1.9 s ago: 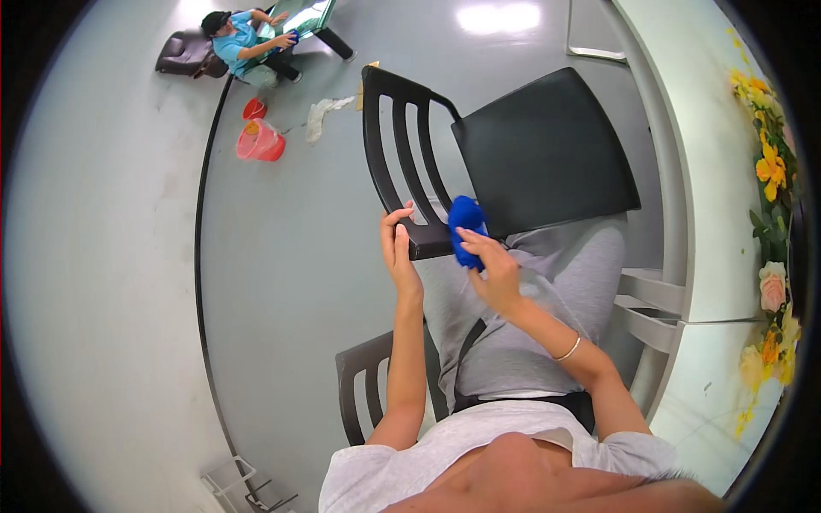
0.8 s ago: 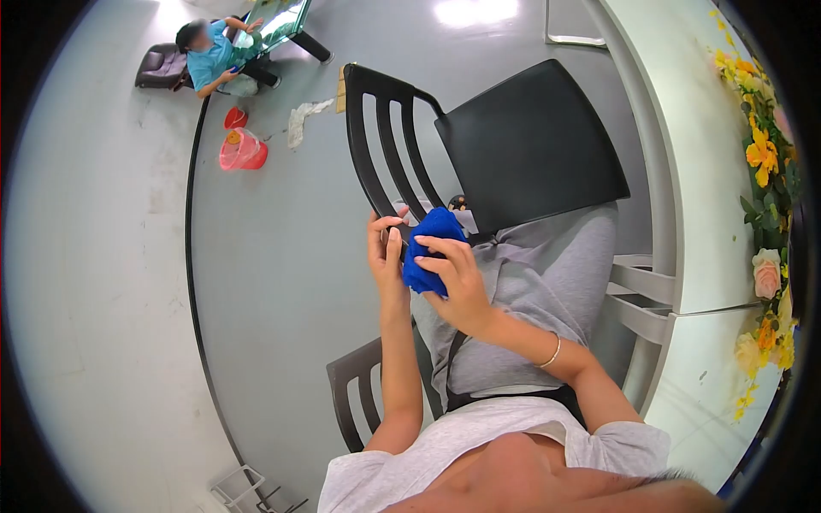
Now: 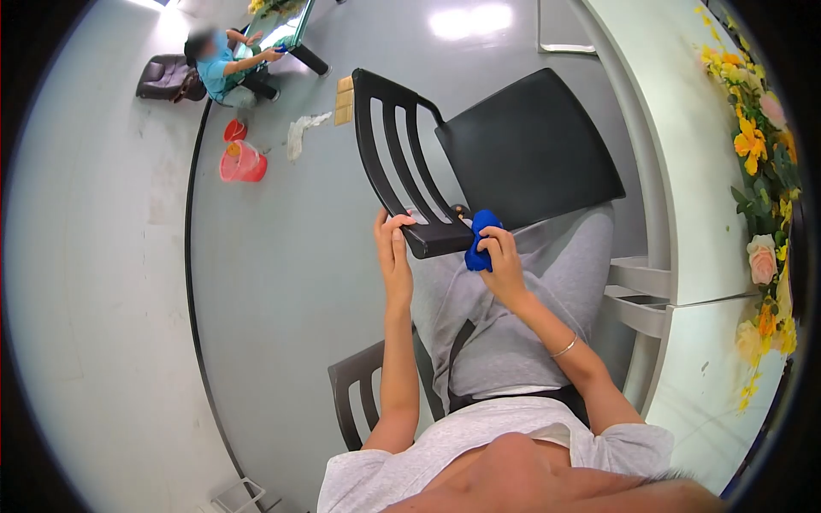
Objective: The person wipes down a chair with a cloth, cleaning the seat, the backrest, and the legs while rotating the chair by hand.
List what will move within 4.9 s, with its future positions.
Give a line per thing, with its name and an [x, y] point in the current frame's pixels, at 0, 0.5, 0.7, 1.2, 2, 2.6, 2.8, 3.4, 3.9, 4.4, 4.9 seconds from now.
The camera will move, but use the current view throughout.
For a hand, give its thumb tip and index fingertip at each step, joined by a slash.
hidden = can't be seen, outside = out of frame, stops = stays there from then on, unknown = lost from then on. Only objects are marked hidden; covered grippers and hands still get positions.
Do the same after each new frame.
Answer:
black plastic chair with slatted back: [494, 156] [494, 160] [498, 158] [525, 156] [528, 152] [482, 137] [475, 118] [503, 120] [498, 132] [524, 147] [525, 171]
blue cleaning cloth: [481, 240] [463, 239] [493, 245] [517, 249] [500, 259] [503, 208] [523, 166] [517, 196] [497, 183] [529, 186] [540, 206]
left hand: [393, 229]/[411, 221] [412, 236]/[414, 219] [421, 236]/[422, 214] [480, 209]/[487, 182] [423, 134]/[435, 131] [405, 157]/[399, 150] [444, 144]/[430, 141] [439, 151]/[425, 123] [423, 158]/[415, 151] [447, 148]/[445, 140] [428, 126]/[419, 108]
right hand: [481, 262]/[481, 246] [463, 259]/[463, 248] [495, 254]/[498, 240] [513, 245]/[531, 214] [499, 245]/[508, 229] [500, 190]/[514, 190] [524, 148]/[535, 149] [522, 181]/[514, 164] [506, 160]/[500, 148] [539, 162]/[537, 158] [546, 173]/[549, 173]

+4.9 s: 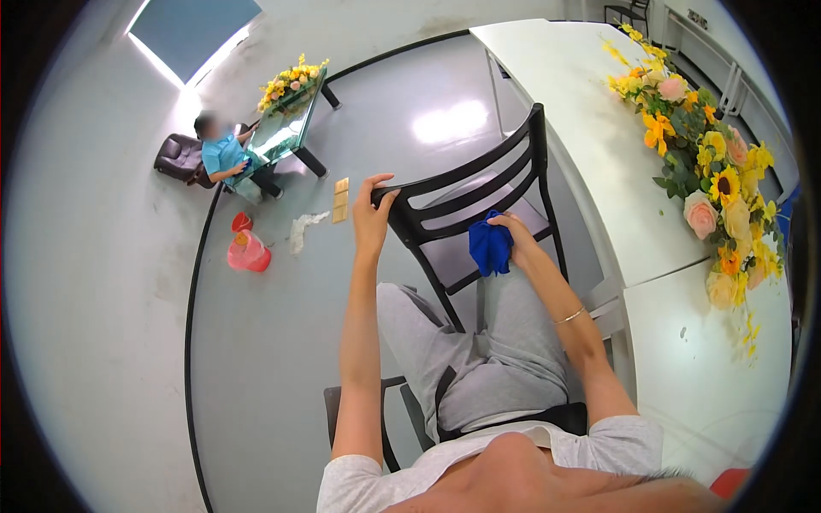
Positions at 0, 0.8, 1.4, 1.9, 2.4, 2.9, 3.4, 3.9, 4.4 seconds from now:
black plastic chair with slatted back: [468, 215] [459, 197] [447, 203] [448, 203] [453, 197] [453, 195] [448, 197] [453, 198] [444, 206]
blue cleaning cloth: [490, 245] [527, 153] [465, 140] [492, 132] [409, 163] [410, 173] [413, 179] [431, 205] [497, 185]
left hand: [396, 190]/[390, 179] [376, 169]/[373, 165] [368, 169]/[370, 167] [366, 172]/[372, 170] [354, 175]/[373, 171] [354, 176]/[375, 172] [355, 176]/[374, 176] [358, 179]/[378, 182] [361, 180]/[382, 176]
right hand: [488, 218]/[493, 219] [539, 149]/[546, 137] [453, 156]/[452, 142] [480, 136]/[485, 125] [385, 184]/[378, 174] [394, 193]/[384, 185] [394, 196]/[389, 190] [420, 234]/[411, 224] [497, 208]/[483, 196]

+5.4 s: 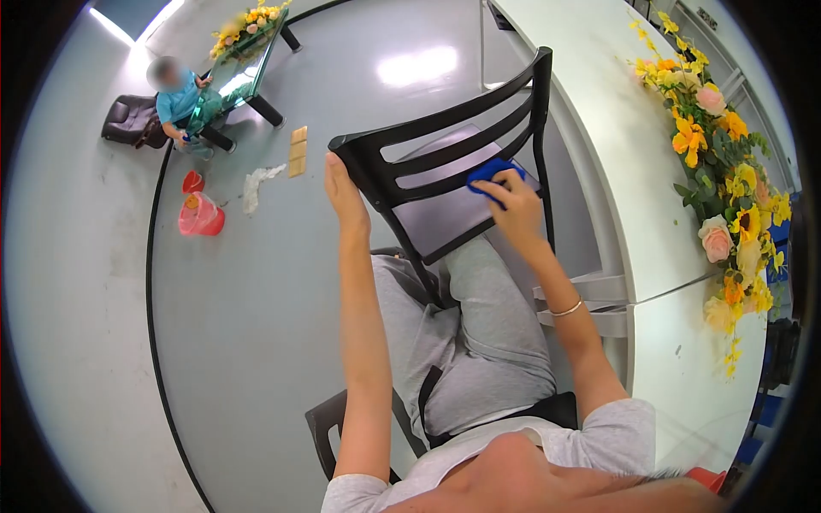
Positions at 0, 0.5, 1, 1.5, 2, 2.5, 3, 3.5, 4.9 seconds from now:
black plastic chair with slatted back: [455, 186] [454, 186] [462, 182] [455, 182] [463, 178] [458, 183] [465, 179] [445, 187] [467, 168]
blue cleaning cloth: [493, 177] [520, 167] [531, 152] [499, 186] [536, 143] [493, 185] [426, 208] [466, 200] [416, 198]
right hand: [487, 199]/[475, 185] [520, 178]/[516, 160] [540, 147]/[536, 131] [505, 180]/[504, 165] [542, 130]/[540, 122] [501, 171]/[506, 159] [404, 208]/[398, 200] [471, 191]/[468, 178] [421, 183]/[414, 174]

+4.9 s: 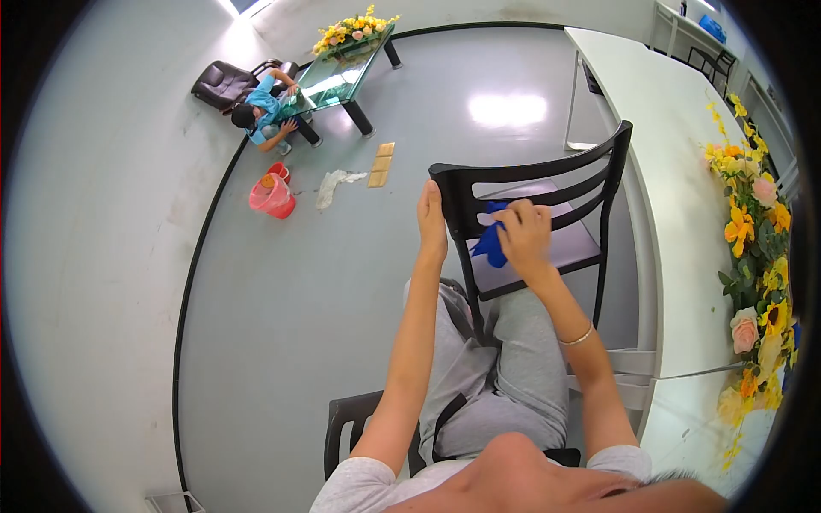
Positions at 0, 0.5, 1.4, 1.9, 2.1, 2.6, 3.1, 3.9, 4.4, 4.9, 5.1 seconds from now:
black plastic chair with slatted back: [541, 221] [523, 231] [519, 230] [523, 231] [518, 234] [541, 225] [524, 229] stops
blue cleaning cloth: [493, 237] [583, 216] [541, 230] [594, 208] [536, 228] [510, 218] [590, 207] [601, 201] [614, 172] [596, 215] [603, 217]
right hand: [500, 225]/[496, 215] [591, 199]/[593, 190] [549, 221]/[549, 209] [599, 197]/[601, 186] [532, 226]/[533, 211] [487, 232]/[476, 220] [603, 187]/[605, 180] [609, 187]/[616, 176] [624, 144]/[625, 130] [610, 200]/[610, 183] [613, 196]/[612, 181]

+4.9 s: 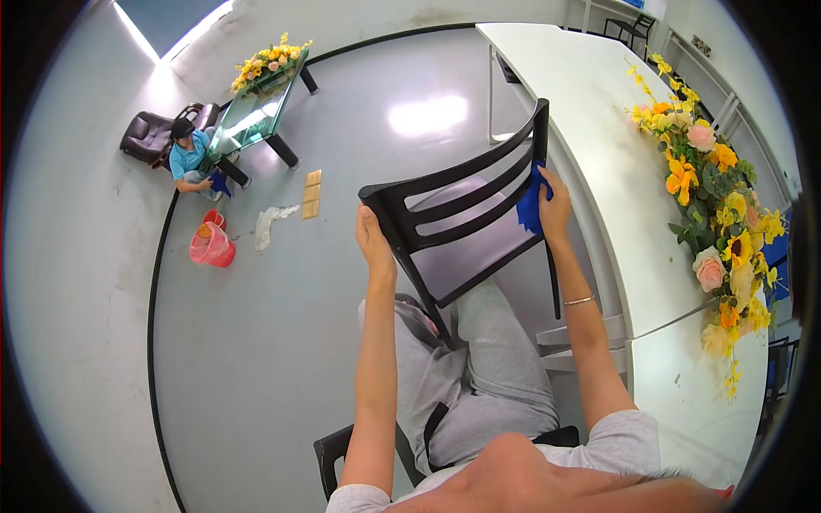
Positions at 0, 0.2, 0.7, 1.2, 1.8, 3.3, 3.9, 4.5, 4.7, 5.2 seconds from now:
black plastic chair with slatted back: [466, 228] [468, 231] [465, 233] [476, 220] [470, 229] [467, 228] [469, 235] [471, 221] [465, 216] [446, 201]
blue cleaning cloth: [532, 201] [540, 201] [529, 168] [433, 202] [438, 253] [470, 256] [518, 244] [525, 213] [533, 191] [479, 226]
left hand: [360, 206]/[380, 199] [360, 207]/[383, 210] [361, 209]/[383, 205] [358, 203]/[377, 194] [360, 206]/[381, 203] [363, 210]/[379, 204] [358, 210]/[380, 208] [449, 151]/[437, 166] [451, 152]/[429, 170] [432, 131]/[409, 151]
right hand: [543, 184]/[540, 167] [546, 179]/[543, 165] [539, 151]/[536, 130] [420, 227]/[397, 202] [435, 275]/[413, 256] [485, 255]/[467, 243] [528, 238]/[516, 216] [540, 206]/[530, 187] [547, 189]/[536, 169] [477, 244]/[467, 230]

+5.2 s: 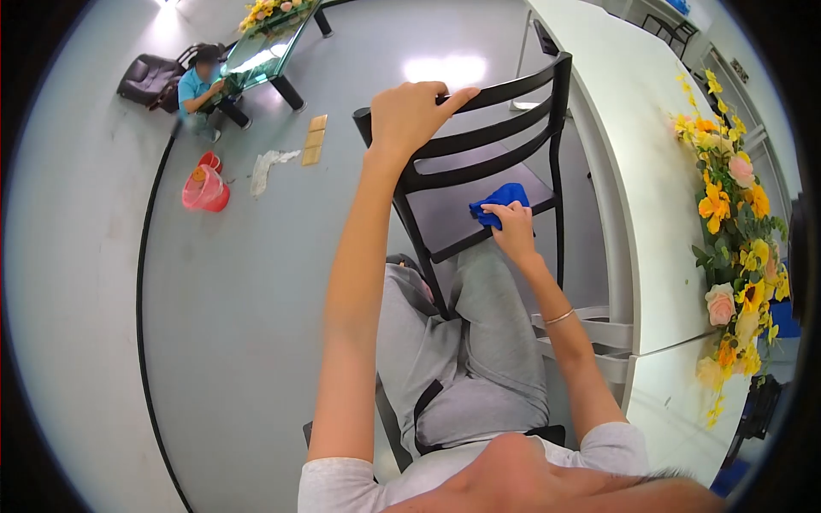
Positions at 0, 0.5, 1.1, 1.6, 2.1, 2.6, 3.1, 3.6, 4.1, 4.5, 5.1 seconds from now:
black plastic chair with slatted back: [477, 177] [455, 183] [411, 188] [389, 193] [388, 191] [374, 191] [377, 178] [370, 176] [386, 181] [386, 182] [388, 176]
blue cleaning cloth: [500, 203] [500, 197] [405, 240] [477, 163] [391, 258] [474, 275] [542, 278] [543, 285] [505, 261] [399, 214] [442, 219]
left hand: [474, 94]/[440, 111] [460, 105]/[425, 121] [366, 121]/[349, 141] [325, 134]/[316, 138] [320, 138]/[310, 143] [300, 129]/[299, 152] [289, 124]/[285, 142] [277, 128]/[271, 144] [325, 131]/[320, 143] [320, 147]/[316, 160] [325, 144]/[322, 158]
right hand: [495, 222]/[487, 206] [495, 207]/[491, 197] [405, 257]/[399, 249] [472, 177]/[473, 169] [399, 277]/[392, 270] [483, 275]/[479, 266] [555, 276]/[552, 268] [556, 283]/[554, 276] [517, 257]/[512, 249] [396, 239]/[396, 214] [443, 243]/[440, 221]

